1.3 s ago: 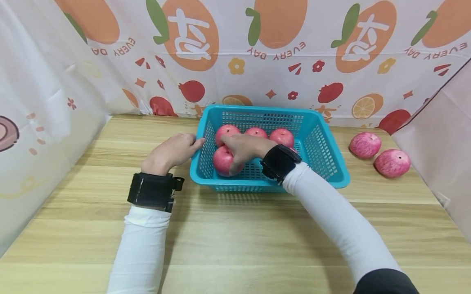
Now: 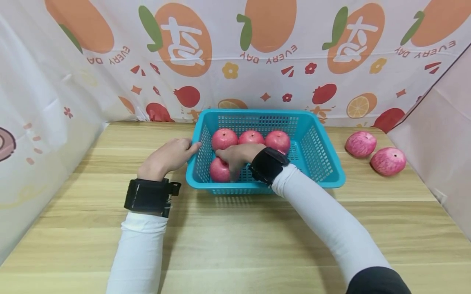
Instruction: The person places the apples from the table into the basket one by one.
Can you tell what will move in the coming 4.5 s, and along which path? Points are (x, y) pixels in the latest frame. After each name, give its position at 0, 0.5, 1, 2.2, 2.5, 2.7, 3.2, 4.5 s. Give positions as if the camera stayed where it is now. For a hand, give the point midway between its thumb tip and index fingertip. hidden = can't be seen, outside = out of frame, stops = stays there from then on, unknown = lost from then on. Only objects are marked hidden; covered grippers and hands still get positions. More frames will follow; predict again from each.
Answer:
right hand: (211, 170) (217, 152) (237, 145) (274, 137) (281, 136) (285, 136) (292, 135) (324, 131)

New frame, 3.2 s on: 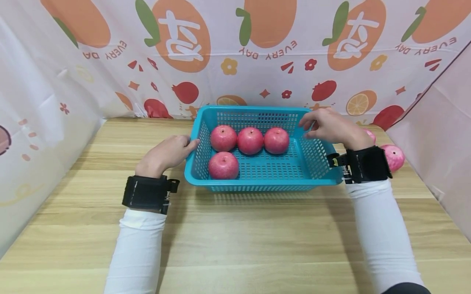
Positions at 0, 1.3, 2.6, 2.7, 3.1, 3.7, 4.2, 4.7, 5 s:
right hand: (291, 132) (324, 128) (353, 133) (355, 134) (362, 135) (369, 142) (372, 146) (368, 150) (362, 156)

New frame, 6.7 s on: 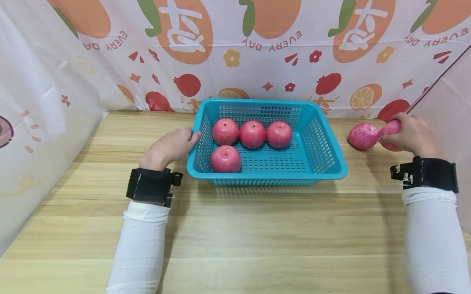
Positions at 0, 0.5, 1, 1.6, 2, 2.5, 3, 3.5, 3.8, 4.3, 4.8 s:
pink streaked apple: (394, 136) (386, 131) (378, 122) (363, 109) (356, 107) (346, 108) (337, 105) (326, 106) (319, 109) (307, 114) (299, 118)
right hand: (375, 129) (366, 123) (359, 114) (345, 103) (336, 101) (325, 101) (317, 99) (305, 102) (298, 104) (286, 111) (278, 115)

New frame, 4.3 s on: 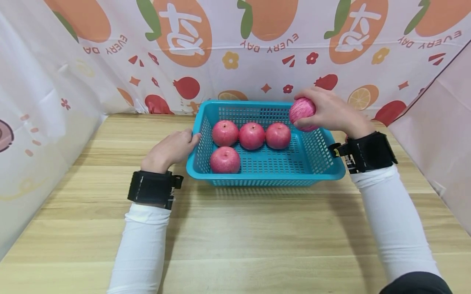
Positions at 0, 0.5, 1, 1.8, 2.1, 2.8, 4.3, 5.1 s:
pink streaked apple: (305, 114) (297, 118) (290, 120) (277, 126) (274, 130) (269, 139) (258, 151) (256, 159)
right hand: (284, 111) (276, 115) (269, 117) (255, 124) (252, 128) (245, 139) (235, 154) (235, 157)

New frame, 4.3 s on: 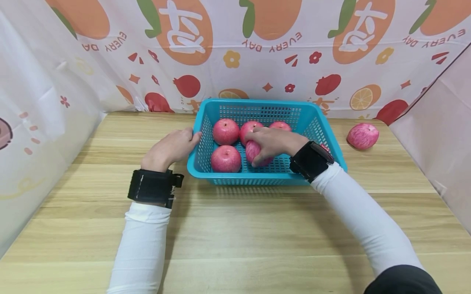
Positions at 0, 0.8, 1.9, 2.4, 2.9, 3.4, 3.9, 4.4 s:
right hand: (236, 154) (236, 158) (236, 160) (240, 154) (248, 145) (254, 141) (259, 138) (266, 133)

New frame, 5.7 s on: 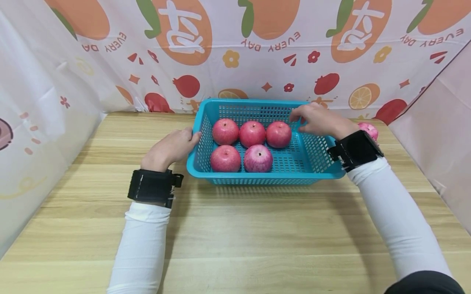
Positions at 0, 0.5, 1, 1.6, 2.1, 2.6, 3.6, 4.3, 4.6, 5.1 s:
right hand: (281, 127) (286, 124) (290, 125) (296, 126) (300, 126) (305, 126) (313, 124) (326, 121) (331, 123) (339, 122)

